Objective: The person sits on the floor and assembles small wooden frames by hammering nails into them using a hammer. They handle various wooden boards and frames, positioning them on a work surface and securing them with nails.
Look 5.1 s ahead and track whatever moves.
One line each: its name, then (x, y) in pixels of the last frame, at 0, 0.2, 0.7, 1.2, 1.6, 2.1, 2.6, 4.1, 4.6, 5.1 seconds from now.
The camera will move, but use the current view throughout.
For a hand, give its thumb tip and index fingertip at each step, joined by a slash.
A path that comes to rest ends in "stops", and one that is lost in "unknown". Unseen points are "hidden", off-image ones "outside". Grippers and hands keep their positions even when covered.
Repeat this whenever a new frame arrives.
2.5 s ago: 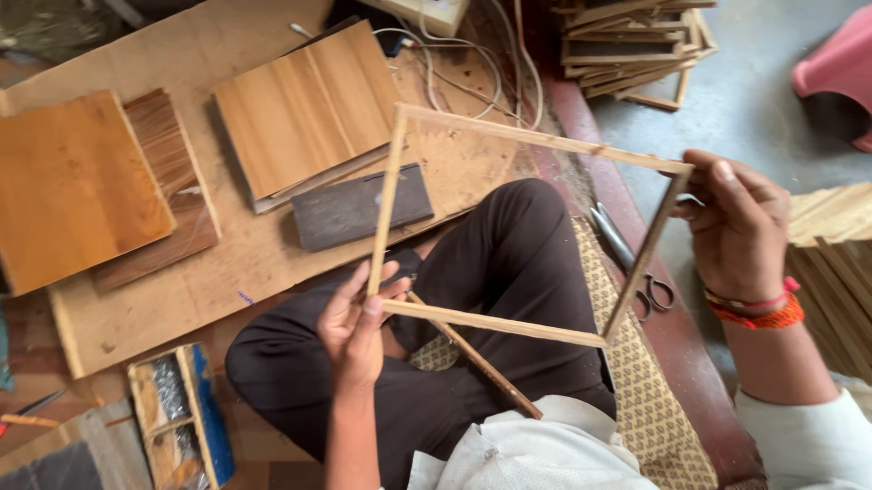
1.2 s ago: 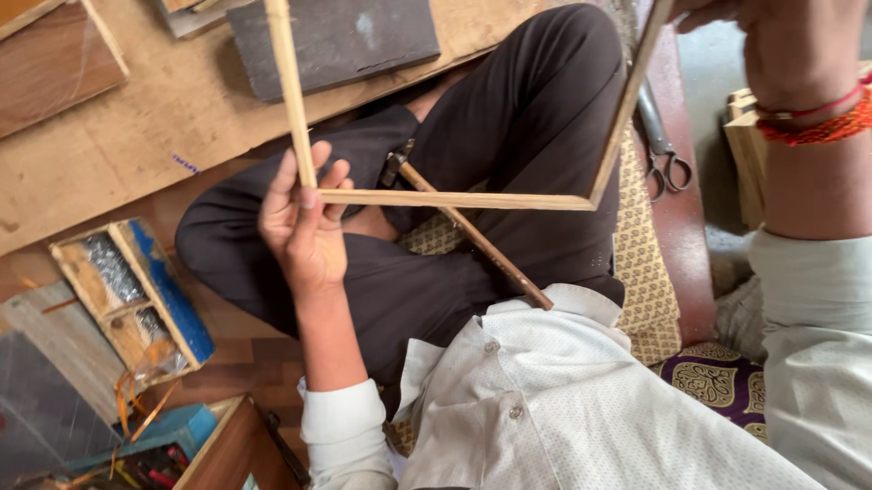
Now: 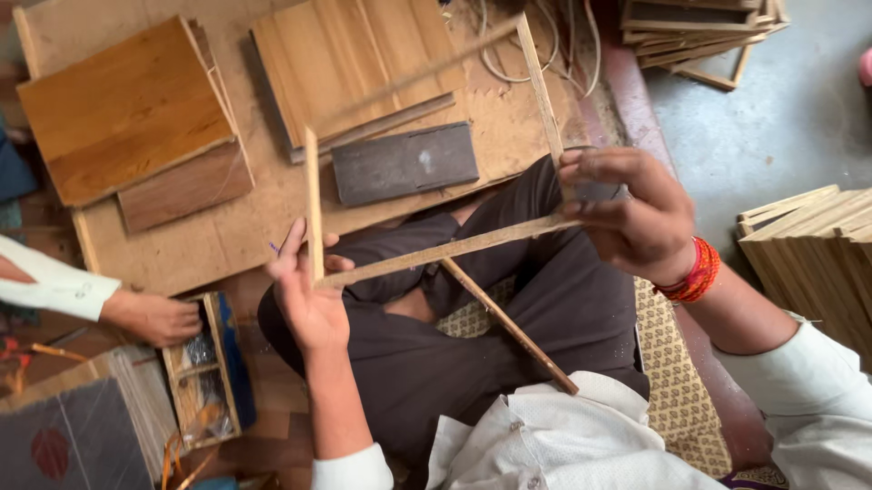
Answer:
light wooden rectangular frame: (436, 161) (397, 137) (369, 100) (360, 106) (376, 107) (384, 109) (385, 101) (304, 195) stops
grey panel with red leaf logo: (68, 442) (68, 442) (68, 442) (68, 442) (68, 442) (68, 442) (68, 442) (68, 442) (68, 442) (80, 408)
left hand: (294, 264)/(299, 224) (303, 234)/(289, 208) (320, 193)/(323, 188) (309, 191)/(323, 196) (328, 189)/(341, 202) (334, 190)/(343, 207) (334, 192)/(343, 207) outside (144, 472)/(146, 477) (184, 366)/(193, 367)
right hand: (566, 194)/(569, 202) (544, 184)/(541, 176) (479, 174)/(480, 133) (487, 153)/(484, 118) (484, 128)/(489, 101) (490, 134)/(496, 109) (496, 132)/(498, 108) unknown

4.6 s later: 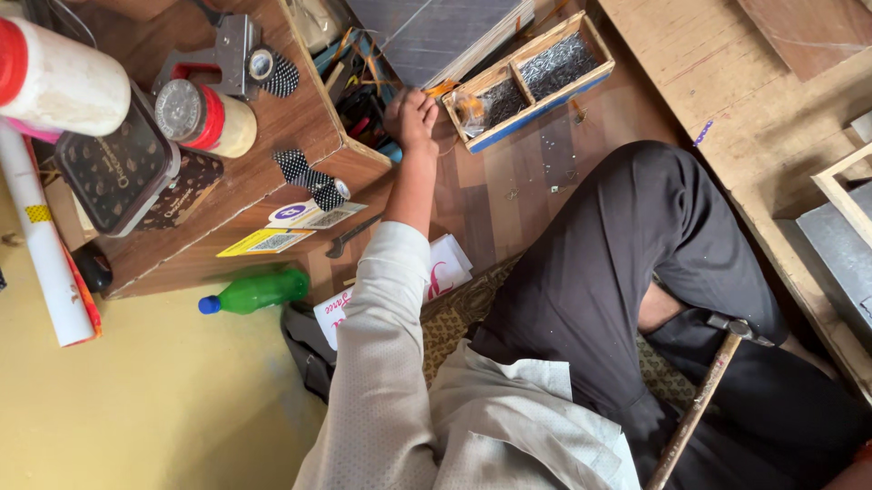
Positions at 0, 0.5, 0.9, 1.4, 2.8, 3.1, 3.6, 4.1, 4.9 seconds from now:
grey panel with red leaf logo: (439, 27) (516, 12) (846, 130) outside outside outside outside outside outside
left hand: (418, 78)/(412, 80) (560, 94)/(556, 102) (730, 246)/(732, 234) (785, 159)/(800, 130) (791, 190)/(811, 168) (786, 169)/(800, 147) (798, 170)/(809, 157) (791, 169)/(801, 152) (530, 92)/(539, 86)

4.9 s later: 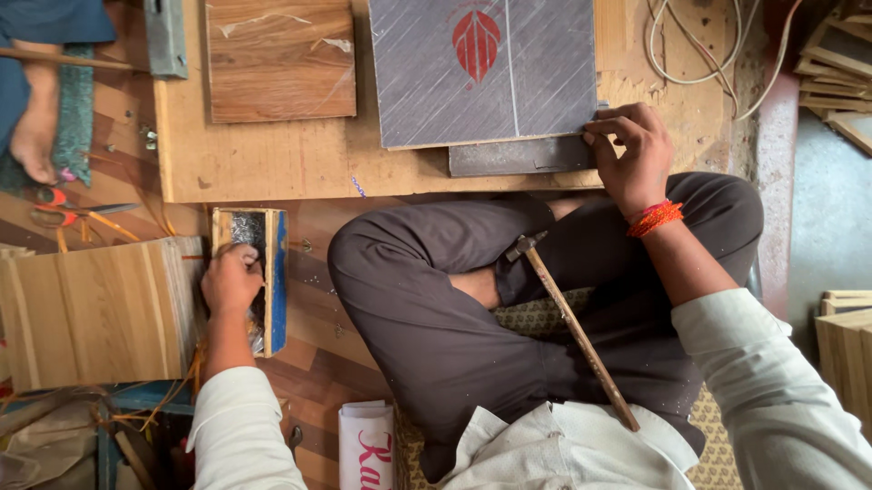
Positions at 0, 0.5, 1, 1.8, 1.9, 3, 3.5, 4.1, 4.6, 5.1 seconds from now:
grey panel with red leaf logo: (484, 57) (488, 65) (495, 63) (486, 67) (486, 64) (480, 69) (483, 80) (487, 86) (491, 76) (543, 76)
wooden-handled hammer: (576, 332) (576, 332) (603, 320) (649, 225) (647, 224) (631, 210) (645, 200) (675, 215) (631, 212) (628, 202)
left hand: (255, 265)/(255, 255) (239, 237)/(236, 234) (571, 122)/(567, 112) (572, 137)/(567, 132) (572, 138)/(566, 131) (565, 139)/(562, 133) (547, 135)/(566, 109) (554, 136)/(573, 100) (496, 138)/(500, 110) (457, 153)/(454, 137)
right hand: (591, 134)/(589, 125) (595, 208)/(600, 172) (608, 351)/(621, 285) (661, 268)/(650, 231) (661, 267)/(649, 230) (647, 274)/(660, 227) (658, 269)/(673, 230) (662, 269)/(681, 234) (642, 273)/(646, 224) (633, 261)/(643, 217)

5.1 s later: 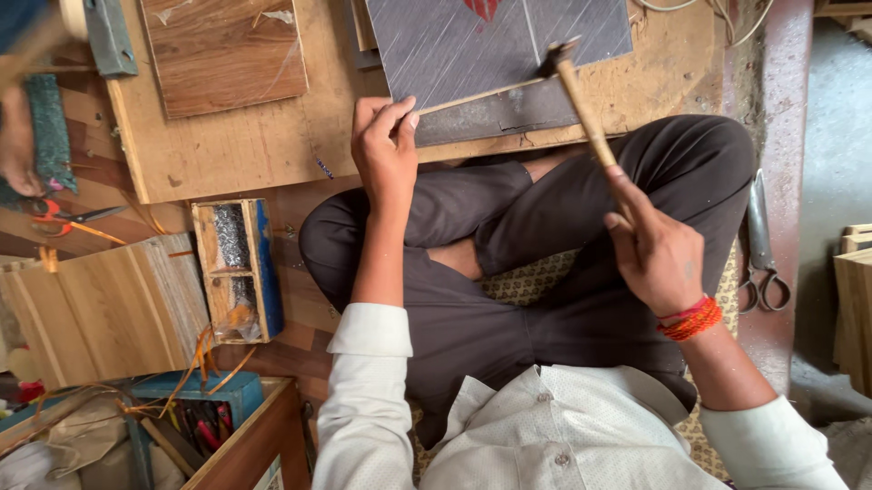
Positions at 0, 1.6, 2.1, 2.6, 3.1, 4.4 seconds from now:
grey panel with red leaf logo: (497, 20) (479, 0) (504, 22) (503, 32) (510, 44) (513, 51)
wooden-handled hammer: (602, 152) (531, 153) (528, 152) (504, 154) (515, 146) (534, 146)
left hand: (415, 119)/(408, 102) (347, 107)/(351, 91) (431, 102)/(424, 101) (437, 101)/(427, 102) (432, 101)/(427, 101) (421, 111)/(414, 98)
right hand: (608, 217)/(614, 168) (557, 234)/(548, 184) (551, 213)/(544, 170) (534, 217)/(524, 172) (547, 216)/(542, 171) (548, 209)/(548, 179)

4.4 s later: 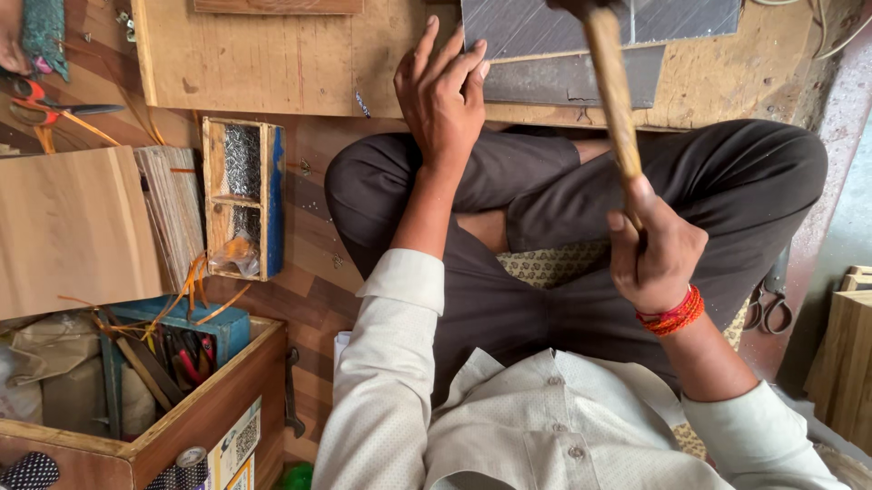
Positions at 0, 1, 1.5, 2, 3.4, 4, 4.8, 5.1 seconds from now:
grey panel with red leaf logo: (599, 14) outside outside outside (570, 7) outside (571, 4) outside
wooden-handled hammer: (620, 122) (601, 134) (683, 123) (667, 160) (678, 110) (640, 132) (664, 197) (641, 145)
left hand: (484, 62)/(480, 44) (472, 58)/(469, 45) (250, 183)/(251, 172) (246, 172)/(240, 171) (558, 53)/(557, 42) (543, 51)/outside (544, 52)/outside (548, 48)/outside
right hand: (613, 196)/(630, 162) (620, 211)/(629, 160) (666, 203)/(699, 156) (656, 235)/(684, 186) (677, 205)/(698, 160) (655, 217)/(664, 165) (667, 295)/(687, 260) (644, 230)/(651, 180)

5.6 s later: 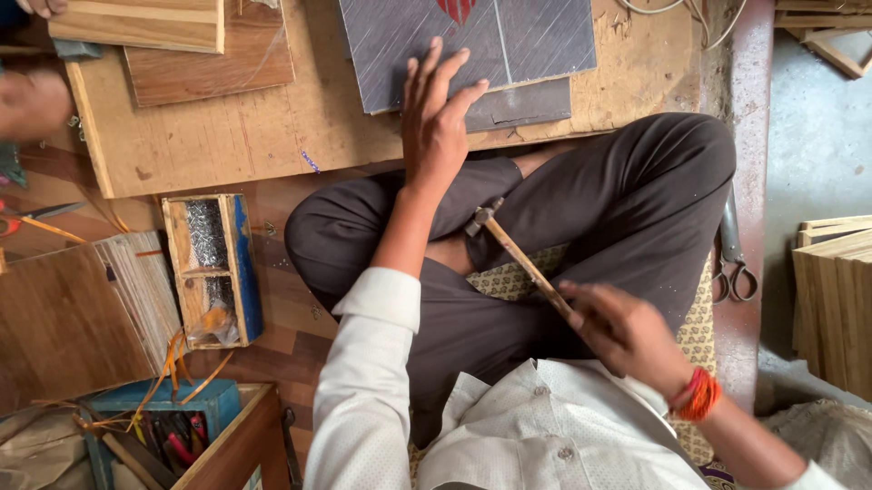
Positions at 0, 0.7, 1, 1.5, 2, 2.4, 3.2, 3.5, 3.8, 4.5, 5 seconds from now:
grey panel with red leaf logo: (467, 24) (485, 17) (468, 21) (451, 18) (452, 28) (453, 34) (452, 38) (453, 40) (443, 39) stops
wooden-handled hammer: (542, 283) (548, 291) (548, 291) (548, 291) (548, 291) (548, 291) (548, 291) (548, 291) (548, 291) (548, 291) (619, 155)
left hand: (462, 94)/(481, 85) (347, 58)/(338, 51) (396, 78)/(380, 62) (386, 92)/(366, 58) (207, 213)/(205, 208) (220, 245)/(219, 233) (201, 225)/(199, 216) (426, 72)/(427, 68) (526, 56)/(515, 46) (535, 68)/(528, 60) (539, 72)/(531, 66)
right hand: (570, 321)/(560, 287) (571, 126)/(582, 103) (480, 182)/(487, 140) (533, 108)/(538, 71) (527, 100)/(534, 71) (530, 99)/(536, 74) (531, 99)/(534, 76) (531, 99)/(532, 67) (526, 98)/(533, 69) (541, 227)/(547, 173) (622, 219)/(642, 163)

